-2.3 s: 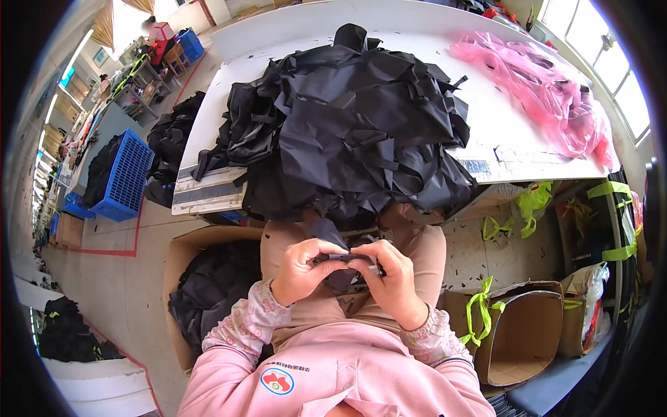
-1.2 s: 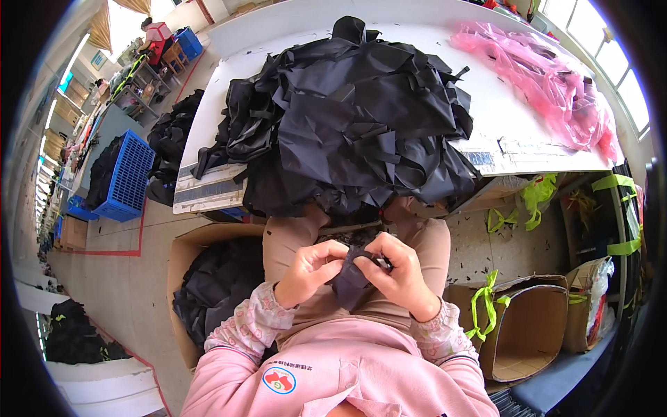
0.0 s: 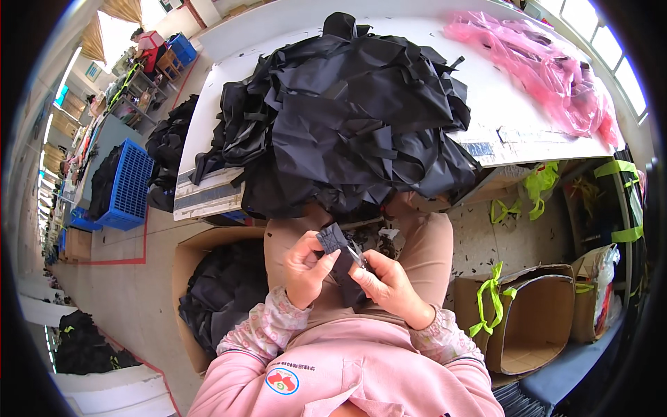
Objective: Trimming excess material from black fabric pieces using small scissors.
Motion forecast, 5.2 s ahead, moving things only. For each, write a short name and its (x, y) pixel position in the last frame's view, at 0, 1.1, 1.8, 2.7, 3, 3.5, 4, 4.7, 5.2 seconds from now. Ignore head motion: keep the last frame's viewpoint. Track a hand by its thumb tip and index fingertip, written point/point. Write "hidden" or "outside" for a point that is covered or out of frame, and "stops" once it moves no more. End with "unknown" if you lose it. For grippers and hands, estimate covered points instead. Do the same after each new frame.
small scissors: (356, 256) (353, 257) (357, 258) (360, 257) (362, 260) (354, 264) (360, 270) stops
black fabric piece: (342, 261) (342, 262) (344, 264) (343, 271) (344, 273) (339, 277) (342, 279) (343, 279) (345, 285)
left hand: (336, 254)/(336, 248) (343, 264)/(345, 256) (342, 269)/(345, 260) (346, 270)/(347, 263) (347, 273)/(348, 266) (332, 275)/(338, 269) (331, 275)/(337, 269) (336, 278)/(337, 272) (341, 289)/(344, 282)
right hand: (353, 274)/(356, 275) (345, 272)/(358, 266) (349, 270)/(361, 267) (355, 272)/(369, 274) (357, 275)/(372, 276) (350, 282)/(365, 275) (357, 288)/(370, 279) (359, 289)/(371, 276) (359, 291)/(378, 280)

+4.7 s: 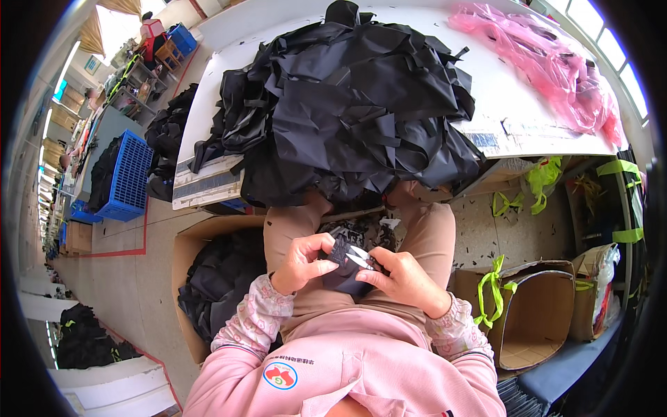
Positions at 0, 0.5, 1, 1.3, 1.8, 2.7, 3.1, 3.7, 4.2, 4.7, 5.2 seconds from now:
small scissors: (364, 260) (360, 263) (369, 265) (368, 275) (361, 289) (376, 264) (366, 259) (370, 260) (368, 261) (393, 239) (368, 255)
black fabric piece: (344, 269) (346, 275) (349, 277) (342, 286) (332, 297) (345, 282) (346, 277) (350, 277) (350, 277) (267, 284) hidden
left hand: (336, 267)/(337, 262) (342, 279)/(344, 271) (342, 283)/(344, 278) (336, 287)/(336, 282) (336, 297)/(338, 295) (346, 283)/(348, 281) (351, 264)/(354, 257) (351, 264)/(356, 256) (352, 266)/(353, 260) (231, 305)/(226, 299) (289, 154)/(283, 152)
right hand: (360, 279)/(372, 266) (359, 281)/(379, 270) (365, 281)/(382, 272) (371, 294)/(383, 280) (368, 305)/(374, 285) (372, 286)/(385, 272) (363, 278)/(378, 262) (366, 278)/(380, 261) (365, 276)/(383, 266) (388, 252)/(400, 241) (365, 267)/(377, 257)

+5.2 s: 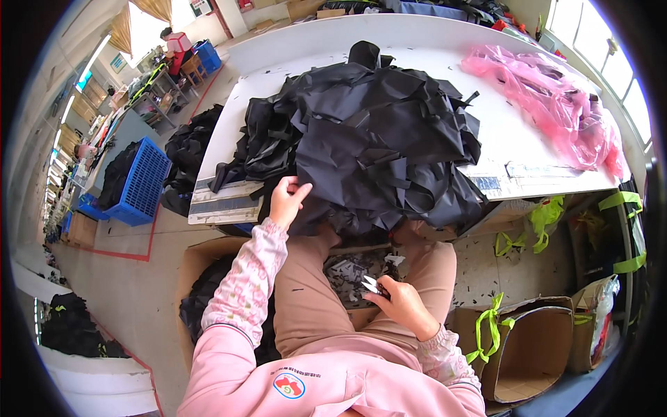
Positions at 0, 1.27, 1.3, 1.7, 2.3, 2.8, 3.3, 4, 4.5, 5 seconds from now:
small scissors: (375, 287) (372, 207) (372, 209) (412, 102) (401, 195) (387, 267) (437, 250) (449, 272) (434, 260) (416, 257)
black fabric piece: (347, 167) (174, 313) (172, 312) (170, 313) (200, 305) (326, 280) (372, 257) (399, 261) (439, 252) (438, 252)
black fabric piece: hidden hidden hidden (345, 120) (384, 97) (349, 130) (366, 187) (375, 108) (378, 98) (387, 107)
left hand: (309, 187)/(303, 185) (167, 280)/(173, 282) (168, 282)/(174, 284) (180, 286)/(190, 290) (212, 278)/(222, 284) (333, 252)/(343, 257) (359, 203)/(349, 189) (347, 143)/(338, 142) (340, 136)/(328, 122) (323, 116)/(320, 104)
right hand: (371, 297)/(383, 289) (371, 216)/(369, 209) (375, 218)/(373, 212) (394, 104)/(388, 99) (390, 140)/(389, 132) (358, 280)/(358, 250) (416, 247)/(419, 248) (430, 269)/(435, 270) (418, 260)/(423, 259) (408, 260)/(413, 257)

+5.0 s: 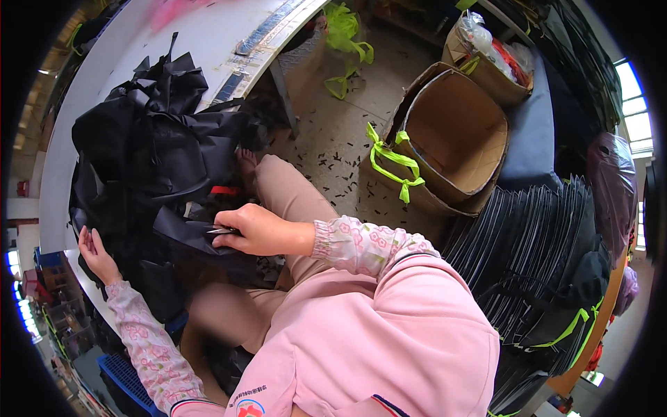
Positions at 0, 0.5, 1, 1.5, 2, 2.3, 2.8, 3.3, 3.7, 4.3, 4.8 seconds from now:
small scissors: (224, 231) (212, 247) (210, 231) (221, 228) (237, 197) (245, 182) (243, 167) (218, 231) (202, 268) (204, 277) (203, 274)
black fabric piece: (198, 238) (172, 275) (180, 290) (213, 288) (235, 247) (218, 238) (196, 227) (180, 262) (186, 280) (191, 287) (202, 300)
left hand: (95, 230)/(88, 225) (211, 282)/(193, 267) (230, 306)/(206, 285) (177, 307)/(177, 298) (251, 266)/(263, 258) (217, 265)/(221, 270) (204, 269)/(192, 262) (196, 287)/(160, 277) (194, 296)/(176, 286) (186, 305)/(184, 299) (203, 304)/(193, 292)
right hand: (220, 245)/(224, 233) (195, 267)/(193, 254) (189, 252)/(192, 245) (210, 239)/(199, 239) (227, 214)/(234, 214) (234, 193)/(244, 198) (232, 178)/(242, 180) (198, 239)/(183, 227) (195, 282)/(184, 272) (200, 289)/(193, 284) (196, 288)/(194, 278)

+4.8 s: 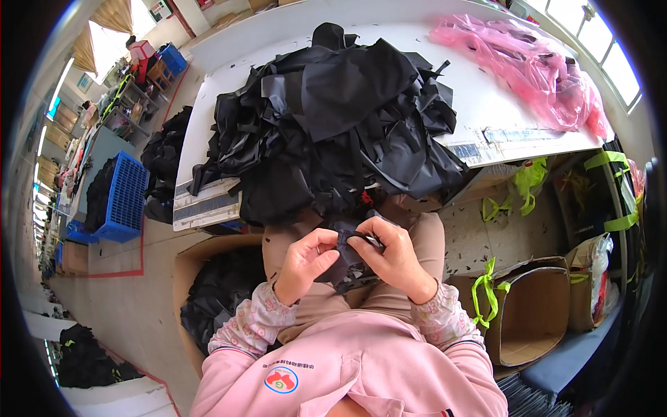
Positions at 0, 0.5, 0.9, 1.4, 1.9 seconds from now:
small scissors: (373, 242) (379, 223) (376, 214) (344, 254) (345, 253)
black fabric piece: (344, 253) (341, 252) (326, 221) (320, 217) (325, 221)
left hand: (339, 256)/(342, 241) (340, 262)/(340, 254) (327, 248)/(327, 239) (327, 250)/(326, 240) (331, 254)/(332, 246)
right hand: (355, 243)/(361, 236) (351, 242)/(353, 229) (362, 235)/(375, 217) (336, 267)/(350, 266) (338, 266)/(350, 261)

